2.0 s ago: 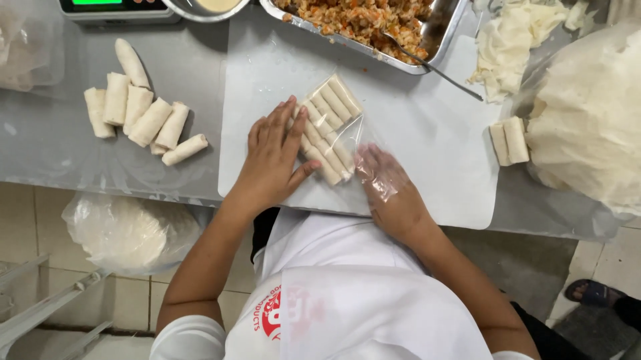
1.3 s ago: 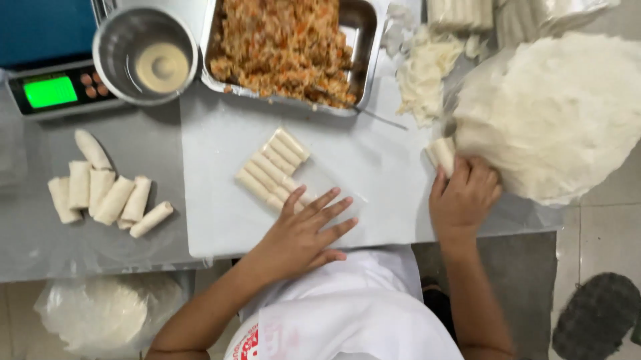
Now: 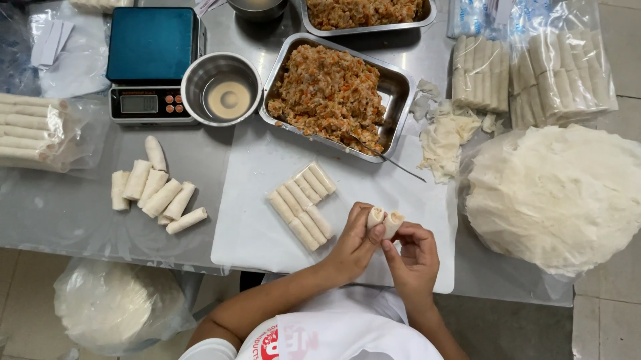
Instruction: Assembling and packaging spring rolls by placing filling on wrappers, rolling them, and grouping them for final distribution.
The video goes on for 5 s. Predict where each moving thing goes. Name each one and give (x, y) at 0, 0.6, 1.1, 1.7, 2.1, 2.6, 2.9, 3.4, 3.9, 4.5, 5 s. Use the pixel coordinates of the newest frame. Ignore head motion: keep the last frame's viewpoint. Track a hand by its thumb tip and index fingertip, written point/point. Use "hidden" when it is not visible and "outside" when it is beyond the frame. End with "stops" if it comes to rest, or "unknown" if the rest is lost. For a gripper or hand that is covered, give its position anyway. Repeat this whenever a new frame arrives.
bunch of three spring rolls: (385, 221) (350, 216) (338, 226) (331, 220) (322, 206) (338, 218) (329, 214) (326, 221) (257, 197) (210, 74) (213, 80)
left hand: (379, 226)/(387, 217) (344, 217)/(362, 206) (342, 236)/(365, 197) (346, 232)/(361, 210) (325, 199)/(337, 201) (343, 227)/(347, 214) (321, 226)/(331, 189) (331, 248)/(326, 200) (278, 223)/(259, 179) (296, 214)/(278, 189) (308, 208)/(284, 180)
right hand: (386, 243)/(399, 232) (363, 237)/(376, 213) (360, 246)/(358, 213) (345, 242)/(353, 212) (398, 247)/(382, 231) (354, 236)/(366, 213) (326, 247)/(354, 202) (336, 244)/(332, 201) (278, 215)/(264, 179) (229, 81)/(241, 81) (233, 80)/(242, 75)

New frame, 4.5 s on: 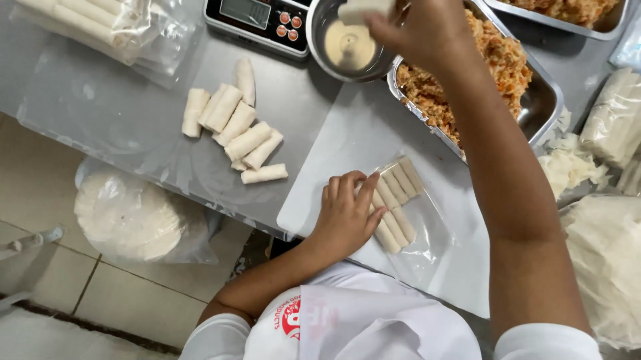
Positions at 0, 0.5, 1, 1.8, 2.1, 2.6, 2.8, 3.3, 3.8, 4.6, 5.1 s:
clear plastic bag of spring rolls: (399, 205) (399, 205) (442, 226) (498, 252) (482, 242) (465, 231) (438, 223) (445, 219) (440, 209) (464, 283) (306, 250)
bunch of three spring rolls: (363, 11) (367, 23) (461, 109) (454, 264) (444, 239) (435, 230) (427, 221) (424, 212) hidden hidden hidden
left hand: (385, 208)/(376, 174) (396, 203)/(385, 167) (384, 241)/(407, 206) (451, 269)/(453, 271) (452, 272)/(452, 269) (467, 268)/(464, 264) (470, 255)/(464, 253) (471, 265)/(464, 258) (434, 270)/(450, 220) (453, 317)/(454, 303) (223, 263)/(235, 240)
right hand: (369, 24)/(384, 31) (382, 28)/(395, 26) (483, 129)/(461, 105) (441, 277)/(470, 256) (448, 257)/(458, 242) (466, 285)/(482, 255) (489, 282)/(471, 248) (505, 270)/(470, 228) (496, 269)/(459, 225) (474, 290)/(464, 288) (481, 311)/(480, 296)

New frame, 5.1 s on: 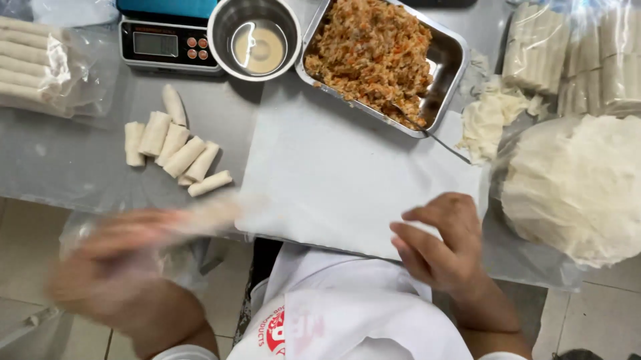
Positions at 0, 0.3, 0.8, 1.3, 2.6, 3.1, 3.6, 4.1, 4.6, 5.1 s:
clear plastic bag of spring rolls: (205, 218) (125, 161) (6, 77) outside (4, 63) outside (57, 60) stops
right hand: (396, 242)/(396, 229) (386, 199)/(385, 201) (393, 187)/(394, 189) (389, 185)/(390, 188) (388, 180)/(388, 184) (389, 177)/(389, 183) (386, 180)/(386, 183) (409, 182)/(414, 180) (542, 201)/(541, 171) outside

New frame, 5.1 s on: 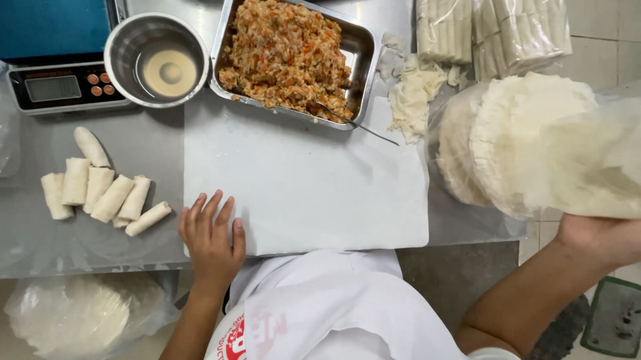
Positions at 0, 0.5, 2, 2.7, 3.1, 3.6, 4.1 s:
thin spring roll wrapper: (586, 165) (348, 208) (309, 208) (316, 202) (315, 213) (282, 196) (284, 214)
folded spring roll wrapper sheets: hidden hidden hidden hidden (345, 192) (479, 131) (479, 131)
left hand: (238, 218)/(234, 200) (310, 228)/(311, 215) (303, 221)/(297, 219) (287, 205)/(281, 194) (270, 188)/(278, 186) (275, 202)/(244, 176) (261, 196)/(268, 197)
right hand: outside (399, 187)/(379, 168) (330, 212)/(331, 217) (350, 190)/(345, 181) (395, 185)/(390, 177) (446, 184)/(450, 164) (307, 212)/(308, 204)

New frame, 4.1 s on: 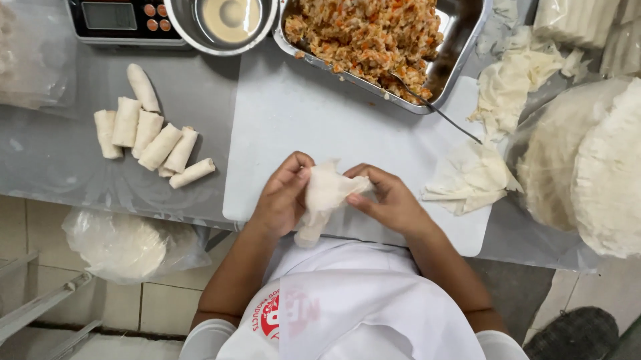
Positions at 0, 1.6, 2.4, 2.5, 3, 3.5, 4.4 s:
thin spring roll wrapper: (325, 195) (407, 200) (368, 212) (356, 212) (390, 219) (359, 199) (399, 194)
left hand: (305, 171)/(311, 173) (384, 207)/(379, 202) (320, 222)/(325, 219) (301, 228)/(305, 225) (320, 202)/(362, 203) (295, 163)/(308, 179) (332, 184)/(327, 176)
right hand: (351, 197)/(353, 189) outside (451, 176)/(423, 157) (445, 183)/(387, 165) (434, 233)/(418, 208) (425, 179)/(398, 176) (445, 210)/(410, 199)

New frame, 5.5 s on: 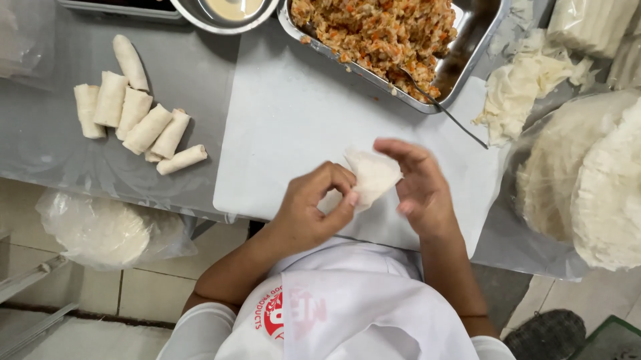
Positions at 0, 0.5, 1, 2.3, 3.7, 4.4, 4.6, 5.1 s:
thin spring roll wrapper: (372, 177) (377, 184) (380, 182) (415, 196) (381, 177) (366, 162) stops
small strip of wrapper: hidden hidden hidden (197, 150) (503, 178) stops
left hand: (357, 194)/(348, 195) (345, 187)/(353, 173) (364, 194)/(348, 162) (204, 142)/(192, 128) (344, 166)/(339, 153) (315, 193)/(331, 171) (318, 199)/(330, 194) (331, 203)/(341, 207)
right hand: (403, 212)/(395, 147) (397, 193)/(388, 197) (399, 184)/(397, 184) (459, 177)/(440, 190) (425, 190)/(441, 192) (404, 211)/(391, 206) (404, 214)/(393, 209) (446, 137)/(458, 117)

